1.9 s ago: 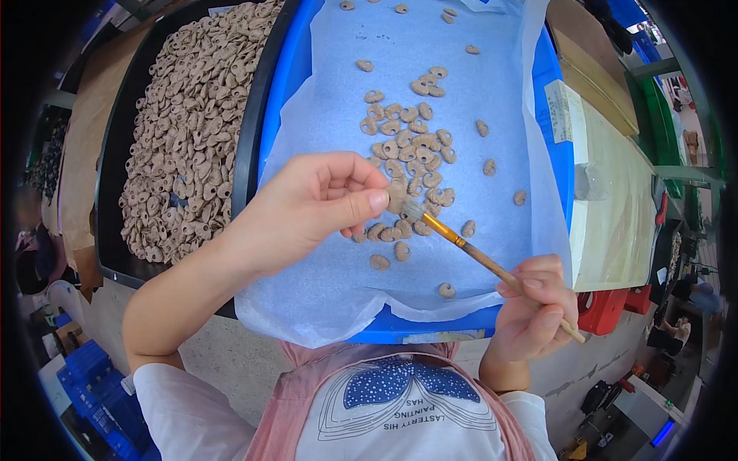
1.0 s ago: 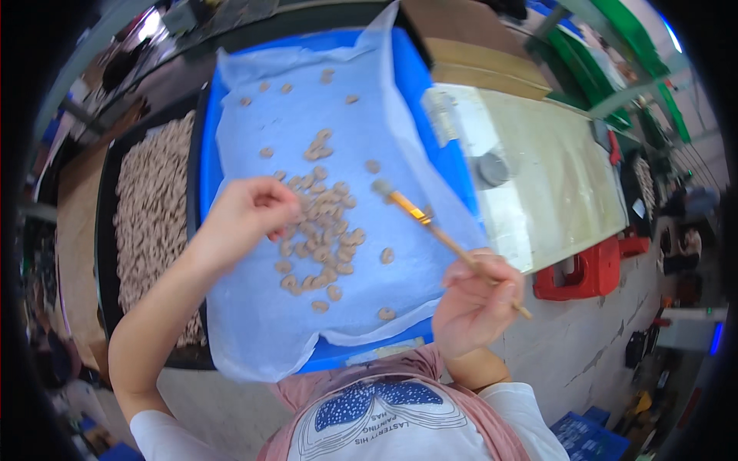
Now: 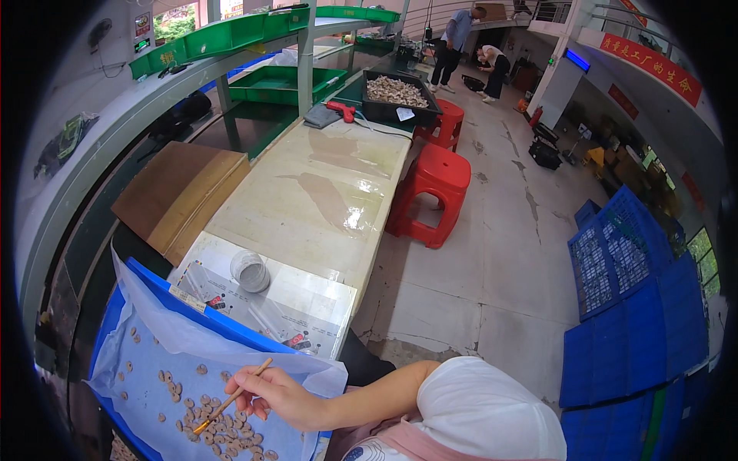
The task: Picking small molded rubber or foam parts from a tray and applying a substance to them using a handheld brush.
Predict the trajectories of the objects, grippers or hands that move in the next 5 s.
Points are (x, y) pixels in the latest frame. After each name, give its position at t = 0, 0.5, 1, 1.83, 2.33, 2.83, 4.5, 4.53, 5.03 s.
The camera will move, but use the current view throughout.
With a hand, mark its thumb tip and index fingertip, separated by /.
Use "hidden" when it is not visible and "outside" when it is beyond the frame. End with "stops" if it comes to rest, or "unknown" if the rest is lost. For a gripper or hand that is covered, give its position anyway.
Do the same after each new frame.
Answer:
wooden brush with gold ferrule: (234, 395) (233, 397) (233, 398) (235, 398) (234, 402) (235, 399) (248, 432) (247, 433) (251, 441)

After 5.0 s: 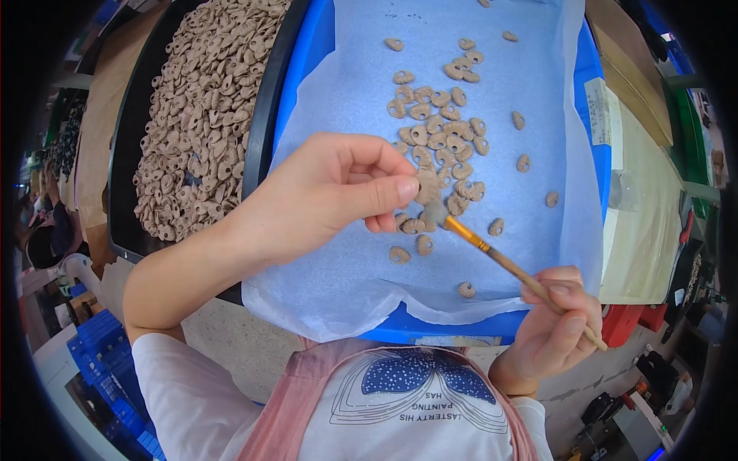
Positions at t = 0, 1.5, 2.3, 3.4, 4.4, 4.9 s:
wooden brush with gold ferrule: (514, 270) (555, 268) (532, 274) (532, 275) (550, 260) (539, 269)
left hand: (419, 187)/(415, 193) (421, 172)/(419, 173) (431, 176)/(429, 180) (255, 107)/(254, 99) (433, 188)/(435, 179) (443, 190)/(438, 187)
right hand: (585, 327)/(553, 288) (605, 324)/(587, 289) (593, 312)/(564, 285) (598, 310)/(570, 292) (609, 316)/(585, 282) (601, 313)/(573, 285)

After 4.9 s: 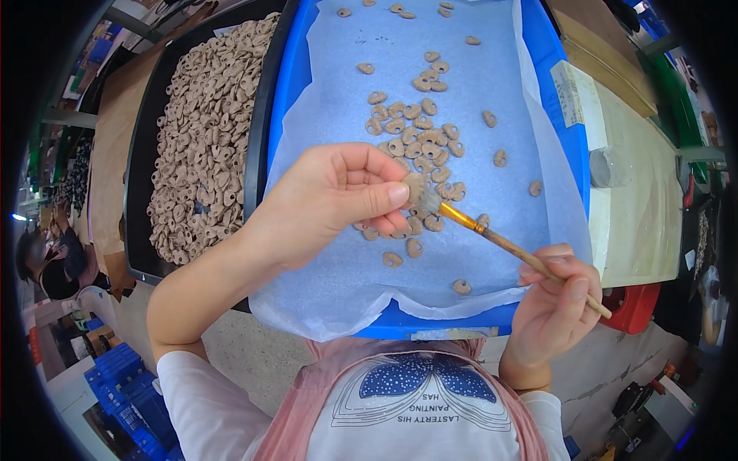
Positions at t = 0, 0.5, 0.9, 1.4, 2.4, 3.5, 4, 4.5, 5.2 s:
wooden brush with gold ferrule: (514, 250) (520, 263) (523, 263) (520, 254) (509, 281) (529, 268) (529, 263) (524, 253) (532, 241)
small beige molded part: (414, 190) (387, 140) hidden hidden hidden hidden hidden hidden hidden
small beige molded part: hidden hidden hidden hidden (399, 247) (350, 156) (323, 143) stops
left hand: (405, 189)/(404, 188) (373, 130)/(380, 124) (230, 121)/(234, 110) (249, 125)/(249, 119) (365, 249)/(366, 249) (325, 154)/(342, 136) (236, 124)/(238, 117) (234, 129)/(247, 111) (393, 177)/(393, 177)
right hand: (586, 284)/(554, 261) (593, 279)/(559, 270) (601, 276)/(566, 267) (597, 270)/(562, 264) (605, 295)/(566, 284) (611, 276)/(576, 275) (605, 272)/(574, 276) (557, 244)/(522, 244) (601, 291)/(572, 261)

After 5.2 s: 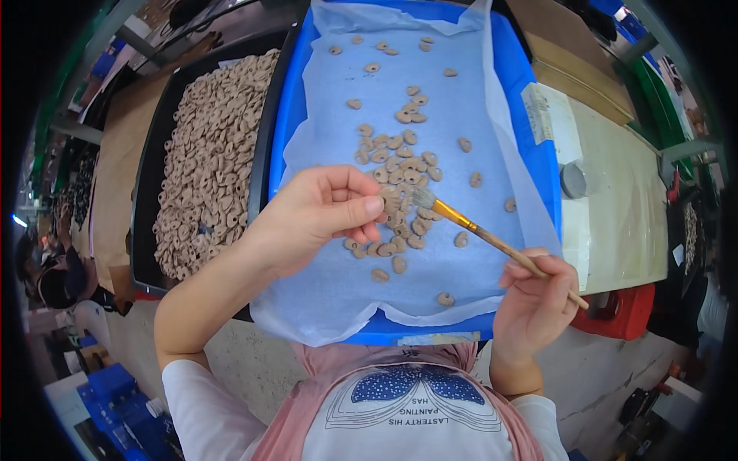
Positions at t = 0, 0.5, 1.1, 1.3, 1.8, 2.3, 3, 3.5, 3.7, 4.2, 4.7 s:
wooden brush with gold ferrule: (500, 245) (483, 255) (496, 260) (494, 254) (500, 246) (460, 250) (476, 258) stops
small beige molded part: hidden hidden hidden hidden (239, 144) (365, 222) (320, 117) stops
small beige molded part: hidden hidden hidden hidden hidden hidden hidden hidden hidden (251, 123) (231, 123)
left hand: (376, 197)/(377, 198) (382, 205)/(383, 207) (222, 142)/(222, 138) (248, 176)/(244, 168) (234, 142)/(236, 144) (360, 220)/(361, 224) (275, 123)/(276, 112) (246, 179)/(243, 171) (237, 169)/(234, 163) (234, 133)/(238, 123) (225, 127)/(225, 123)
right hand: (570, 283)/(540, 259) (548, 282)/(521, 262) (571, 275)/(539, 267) (574, 273)/(540, 267) (578, 273)/(547, 256) (526, 287)/(502, 257) (544, 282)/(519, 263) (555, 275)/(526, 258) (555, 269)/(525, 255) stops

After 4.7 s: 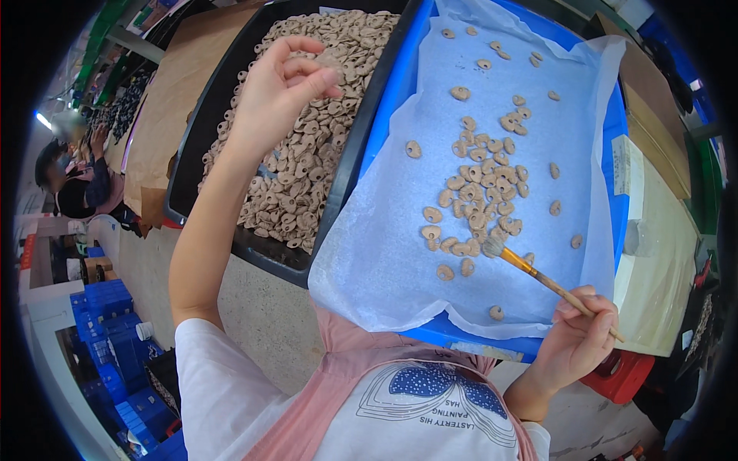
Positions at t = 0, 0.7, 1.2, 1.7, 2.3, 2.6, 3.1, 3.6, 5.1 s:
wooden brush with gold ferrule: (553, 287) (539, 277) (542, 291) (541, 291) (547, 291) (550, 281) (534, 293) (541, 291) (538, 296)
small beige molded part: (331, 69) (460, 216) (454, 194) (431, 89) stops
small beige molded part: hidden hidden hidden hidden (403, 105) (479, 205) (473, 201) hidden hidden
left hand: (335, 69)/(334, 65) (465, 215)/(455, 215) (457, 192)/(452, 189) (328, 98)/(330, 89) (399, 93)/(395, 101) (475, 199)/(466, 202) (470, 194)/(459, 200) (321, 103)/(322, 98) (457, 189)/(450, 195)
right hand: (617, 319)/(590, 300) (586, 338)/(572, 299) (591, 325)/(571, 302) (596, 328)/(576, 305) (602, 329)/(583, 305) (596, 346)/(581, 306) (579, 339)/(562, 310) (594, 336)/(577, 308) (590, 347)/(568, 315)

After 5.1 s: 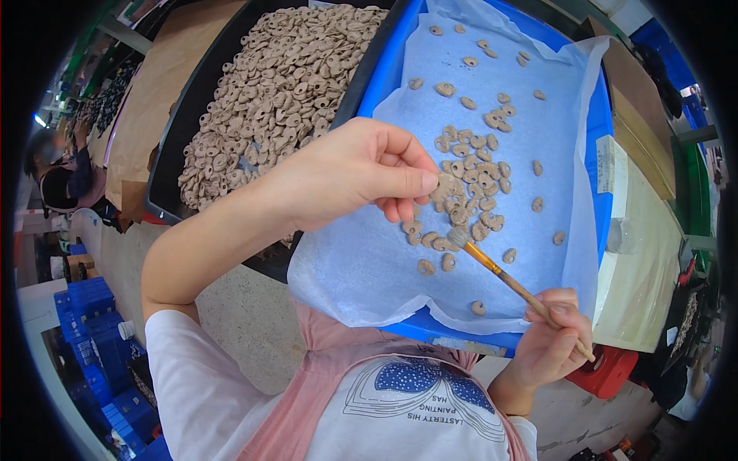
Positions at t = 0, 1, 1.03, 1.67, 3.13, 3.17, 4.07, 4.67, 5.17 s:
wooden brush with gold ferrule: (522, 292) (538, 280) (539, 280) (526, 294) (532, 290) (532, 291) (517, 312) (546, 290) (556, 281)
small beige molded part: (442, 187) (445, 224) (445, 222) (455, 202) hidden hidden hidden hidden hidden
left hand: (440, 182)/(433, 188) (444, 217)/(439, 223) (443, 215)/(439, 221) (453, 194)/(446, 196) (319, 83)/(318, 75) (319, 80)/(319, 70) (409, 236)/(428, 226) (409, 239)/(429, 237) (294, 83)/(294, 73)
right hand: (576, 342)/(553, 311) (589, 340)/(574, 305) (589, 340)/(574, 305) (572, 332)/(553, 305) (587, 324)/(566, 304) (587, 324)/(565, 304) (573, 368)/(553, 331) (597, 344)/(579, 313) (608, 334)/(593, 308)

